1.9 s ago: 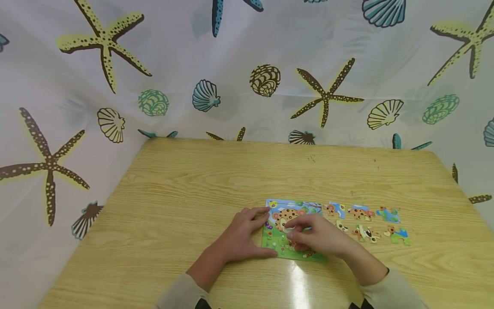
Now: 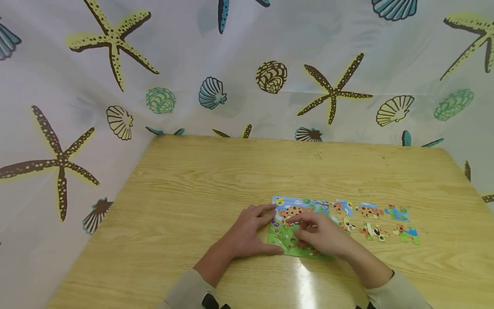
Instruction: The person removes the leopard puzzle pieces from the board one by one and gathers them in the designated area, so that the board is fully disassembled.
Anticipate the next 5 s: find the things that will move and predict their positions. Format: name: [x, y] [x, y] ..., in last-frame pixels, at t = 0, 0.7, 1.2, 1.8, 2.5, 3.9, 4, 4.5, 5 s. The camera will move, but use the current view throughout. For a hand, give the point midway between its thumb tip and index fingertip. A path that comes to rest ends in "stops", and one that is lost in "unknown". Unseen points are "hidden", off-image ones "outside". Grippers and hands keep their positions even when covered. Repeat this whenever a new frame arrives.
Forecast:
green grass corner puzzle piece: [287, 238] [313, 244] [342, 248] [346, 252] stops
right hand: [273, 221] [299, 229] [323, 233] [324, 237] [303, 228] [285, 231] [286, 229] [281, 231] [288, 231]

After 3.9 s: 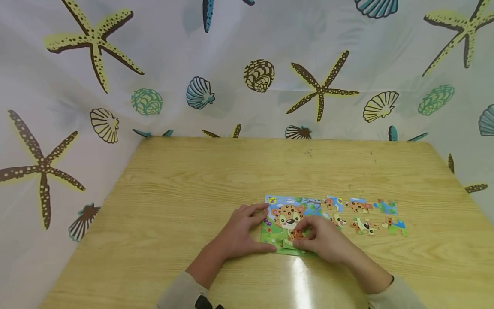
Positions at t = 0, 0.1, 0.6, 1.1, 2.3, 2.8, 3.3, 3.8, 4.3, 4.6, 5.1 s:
leopard body puzzle piece: [291, 241] [291, 241] [289, 244] [296, 244] [357, 246] [372, 247] stops
right hand: [277, 229] [277, 227] [273, 230] [279, 229] [333, 231] [341, 232] [342, 235] [340, 230] [315, 224] [297, 222] [287, 225]

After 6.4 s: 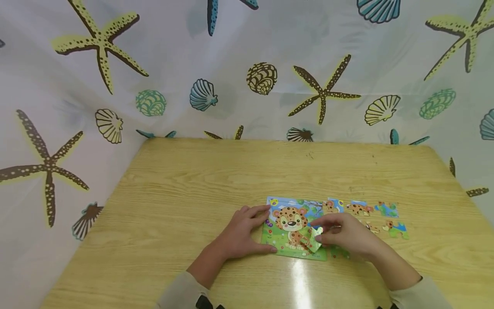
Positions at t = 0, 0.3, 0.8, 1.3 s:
green flowery corner puzzle piece: [314, 239] [321, 238] [342, 242] [369, 244]
right hand: [293, 224] [303, 222] [320, 227] [345, 228]

